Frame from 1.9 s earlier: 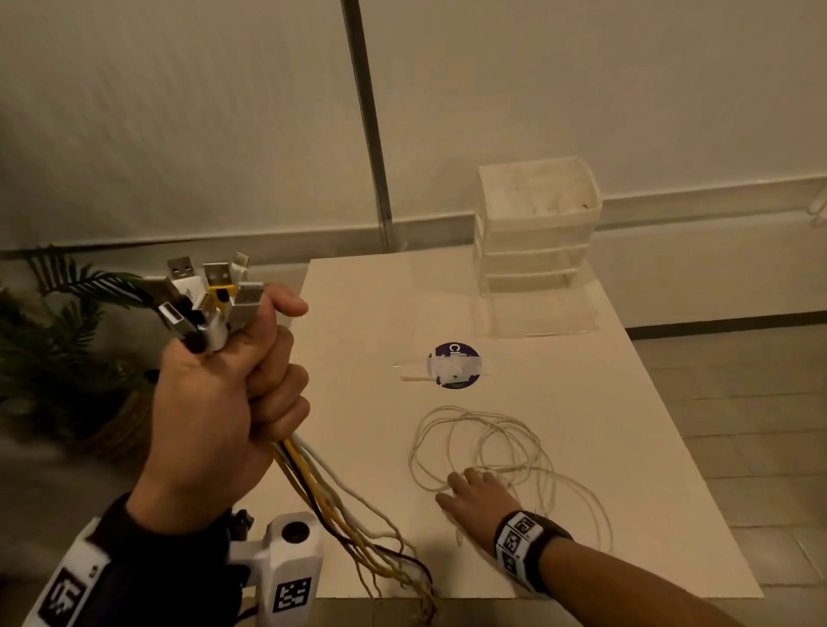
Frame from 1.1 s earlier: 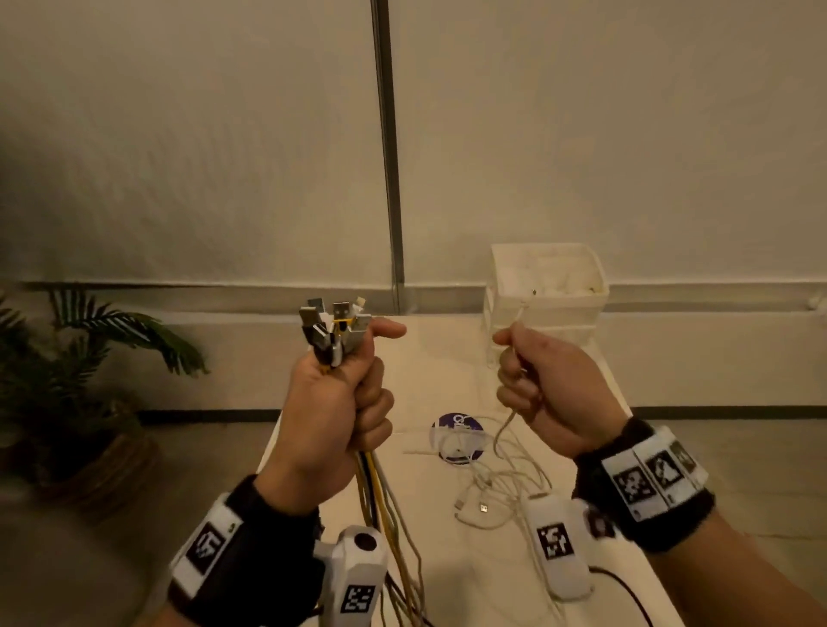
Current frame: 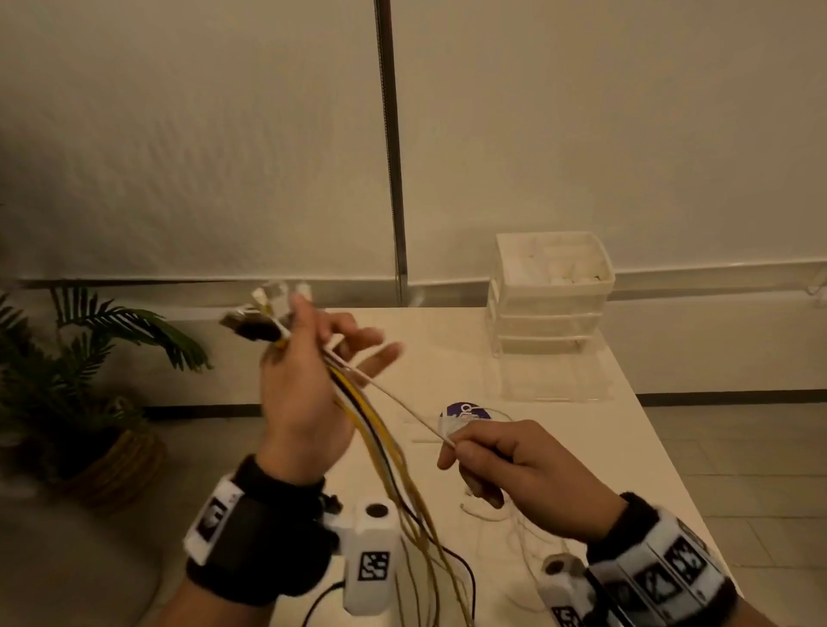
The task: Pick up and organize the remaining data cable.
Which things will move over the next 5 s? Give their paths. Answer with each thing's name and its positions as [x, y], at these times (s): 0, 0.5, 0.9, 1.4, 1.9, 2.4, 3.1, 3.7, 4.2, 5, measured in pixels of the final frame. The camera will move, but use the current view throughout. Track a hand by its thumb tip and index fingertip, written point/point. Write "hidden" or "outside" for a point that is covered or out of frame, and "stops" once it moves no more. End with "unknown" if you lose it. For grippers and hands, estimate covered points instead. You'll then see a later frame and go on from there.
bundle of yellow, white and black cables: [368, 427] [467, 414] [462, 393] [360, 444] [452, 507] [382, 441] [413, 479] [404, 485] [371, 419] [397, 460]
white data cable: [413, 414] [490, 478] [523, 476] [477, 362] [572, 480] [474, 379] [520, 387] [530, 395] [500, 360] [561, 338]
left hand: [301, 297]/[334, 338] [486, 429]/[493, 417] [468, 401]/[472, 403] [360, 310]/[359, 316] [490, 381]/[497, 405] [361, 314]/[363, 332] [449, 353]/[459, 353] [462, 365]/[465, 337] [371, 294]/[378, 304] [433, 338]/[443, 314]
right hand: [458, 442]/[444, 472] [480, 411]/[472, 439] [501, 402]/[483, 426] [512, 414]/[509, 445] [508, 389]/[499, 422] [508, 405]/[502, 438] [510, 394]/[493, 419] [507, 384]/[497, 408] [506, 388]/[492, 405] [525, 368]/[513, 389]

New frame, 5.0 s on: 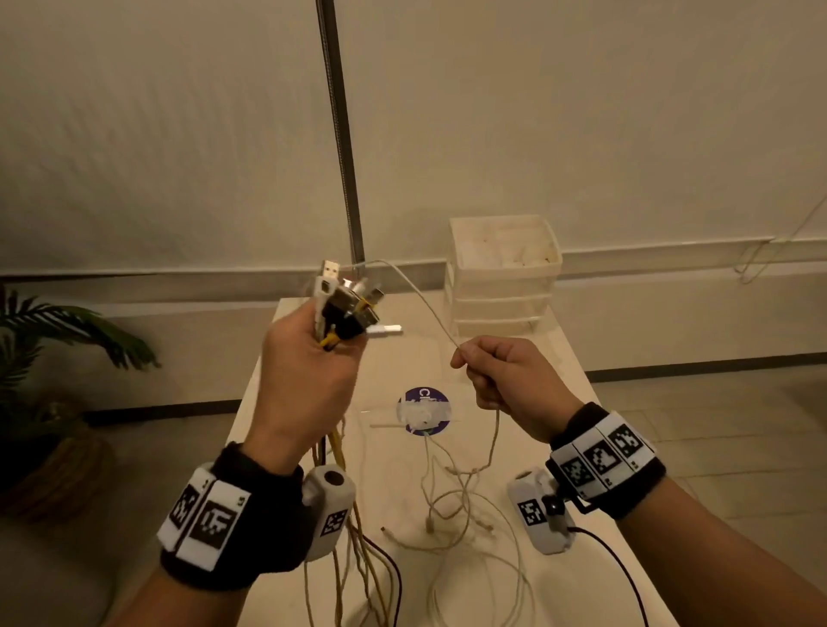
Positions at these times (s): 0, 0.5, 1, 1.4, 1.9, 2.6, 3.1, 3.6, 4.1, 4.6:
bundle of yellow, white and black cables: [331, 446] [342, 438] [289, 414] hidden hidden hidden [164, 559] [265, 497] [291, 548] [329, 537]
white data cable: [426, 304] [433, 336] [403, 313] hidden hidden hidden hidden hidden hidden hidden
white data cable: hidden hidden [485, 553] [485, 553] [485, 553] [485, 553] [485, 553] [485, 553] [485, 553] [472, 574]
left hand: [367, 321]/[375, 296] [367, 319]/[376, 331] [278, 275]/[274, 290] unknown
right hand: [466, 348]/[454, 369] [461, 355]/[447, 376] [477, 377]/[466, 390] unknown

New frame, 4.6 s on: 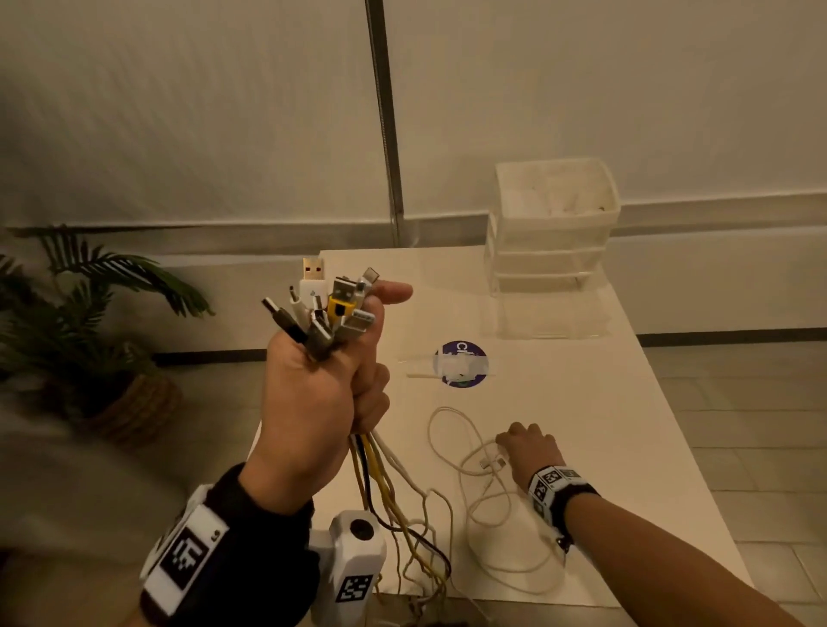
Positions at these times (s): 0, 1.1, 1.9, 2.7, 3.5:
bundle of yellow, white and black cables: [371, 463] [425, 397] [328, 374] [357, 380] [331, 349]
white data cable: [504, 517] [449, 267] [477, 362] [472, 293] [446, 293]
left hand: [367, 304]/[402, 290] [424, 226]/[473, 230] [376, 232]/[356, 273] [372, 246]/[381, 250] [337, 224]/[337, 241]
right hand: [522, 457]/[502, 440] [447, 285]/[418, 266] [503, 363]/[536, 400] [514, 326]/[505, 359] [502, 325]/[491, 354]

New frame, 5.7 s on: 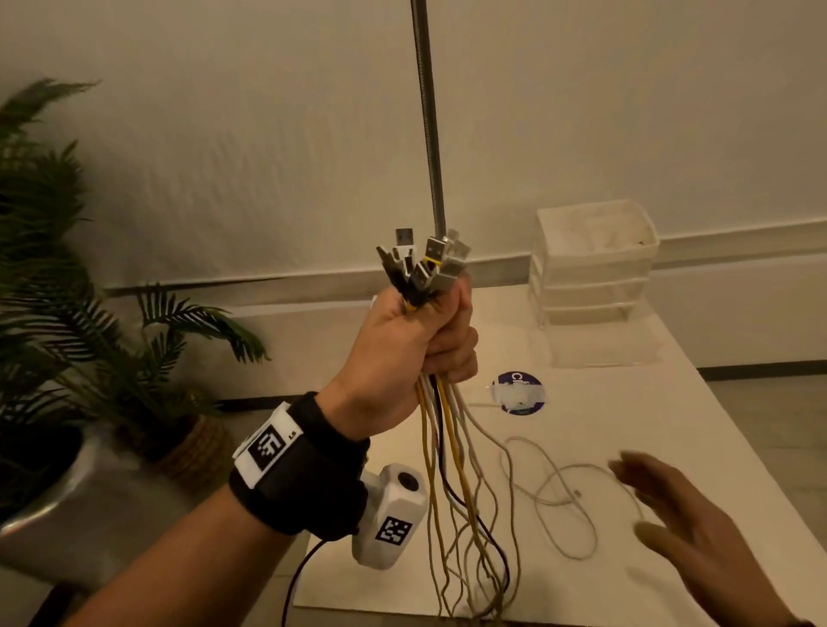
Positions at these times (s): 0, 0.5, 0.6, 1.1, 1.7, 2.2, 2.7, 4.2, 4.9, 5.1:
bundle of yellow, white and black cables: hidden [421, 445] [436, 452] [495, 422] [530, 372] [506, 370] [502, 384] [494, 370] [498, 387] [484, 363]
white data cable: [556, 495] [556, 495] [556, 495] [556, 495] [583, 454] [541, 390] [560, 328] [556, 283] [602, 376] [555, 280]

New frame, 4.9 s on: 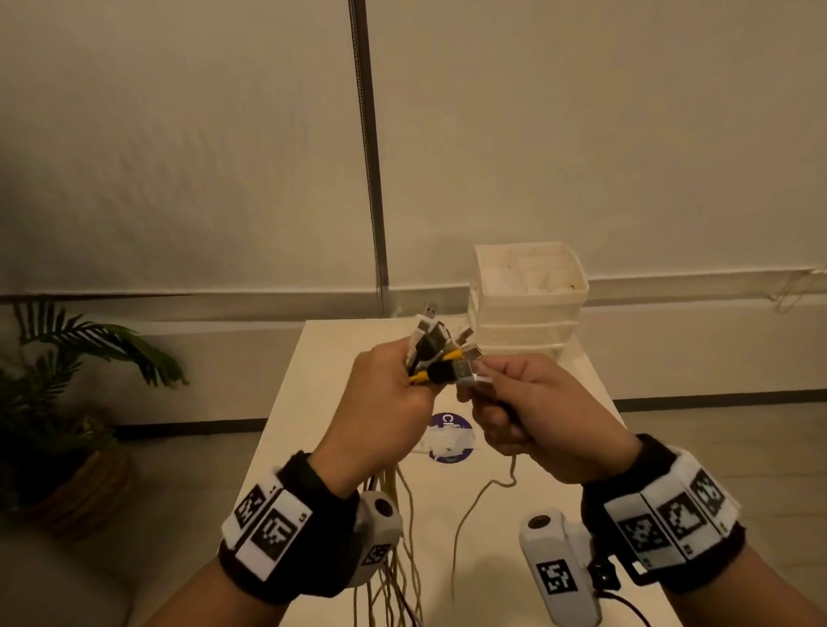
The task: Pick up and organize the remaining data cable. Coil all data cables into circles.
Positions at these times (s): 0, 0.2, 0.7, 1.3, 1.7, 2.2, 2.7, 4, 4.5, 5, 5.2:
bundle of yellow, white and black cables: [385, 483] [374, 449] [390, 479] [373, 447] [392, 461] [321, 453] [362, 521] [284, 565] [248, 503] [257, 562] [222, 615]
white data cable: [498, 481] [455, 357] [516, 484] [460, 367] [466, 394] hidden hidden hidden hidden hidden hidden
left hand: [444, 367]/[454, 382] [388, 325]/[396, 340] [449, 357]/[459, 361] [402, 313]/[415, 292] [426, 327]/[419, 353] [337, 294]/[352, 320] [408, 321]/[415, 359] [150, 338]/[176, 364] [7, 269]/outside [37, 314]/[54, 342] [141, 347]/[157, 384]
right hand: [472, 362]/[463, 399] [482, 367]/[475, 399] [471, 366]/[468, 397] [498, 397]/[489, 423] [500, 437]/[480, 456] unknown

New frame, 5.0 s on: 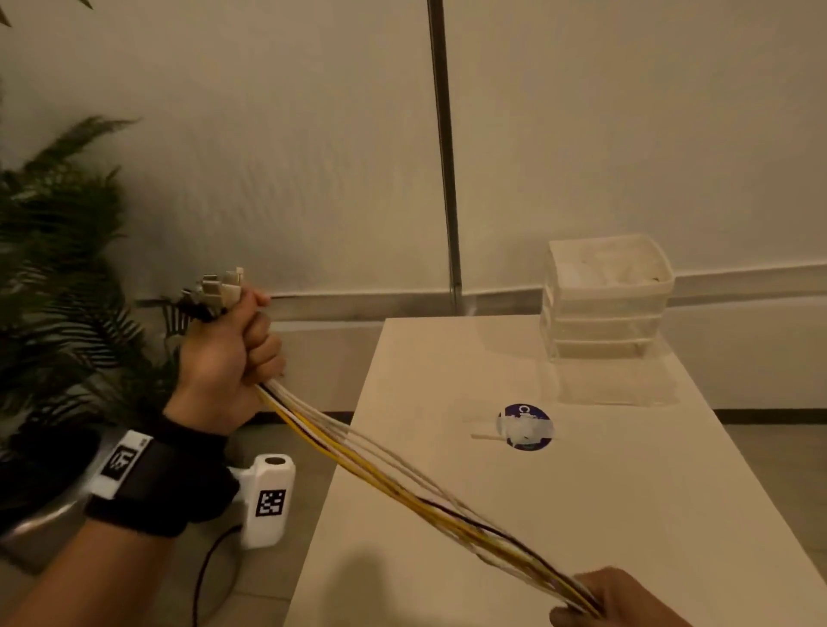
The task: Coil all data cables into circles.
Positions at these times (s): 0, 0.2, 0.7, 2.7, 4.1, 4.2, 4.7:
bundle of yellow, white and black cables: [388, 476] [383, 486] [338, 482] [470, 474] [489, 442] [490, 466] [491, 491]
left hand: [247, 283]/[261, 301] [324, 300]/[338, 322] [221, 301]/[240, 323] [506, 461]/[519, 431] [501, 369]/[505, 381] [513, 385]/[503, 389] [511, 429]/[496, 417]
right hand: [544, 612]/[592, 624] [491, 598]/[488, 483] [423, 564]/[468, 573] [492, 459]/[479, 417] [557, 363]/[580, 420] [567, 376]/[592, 434] [517, 403]/[553, 413]

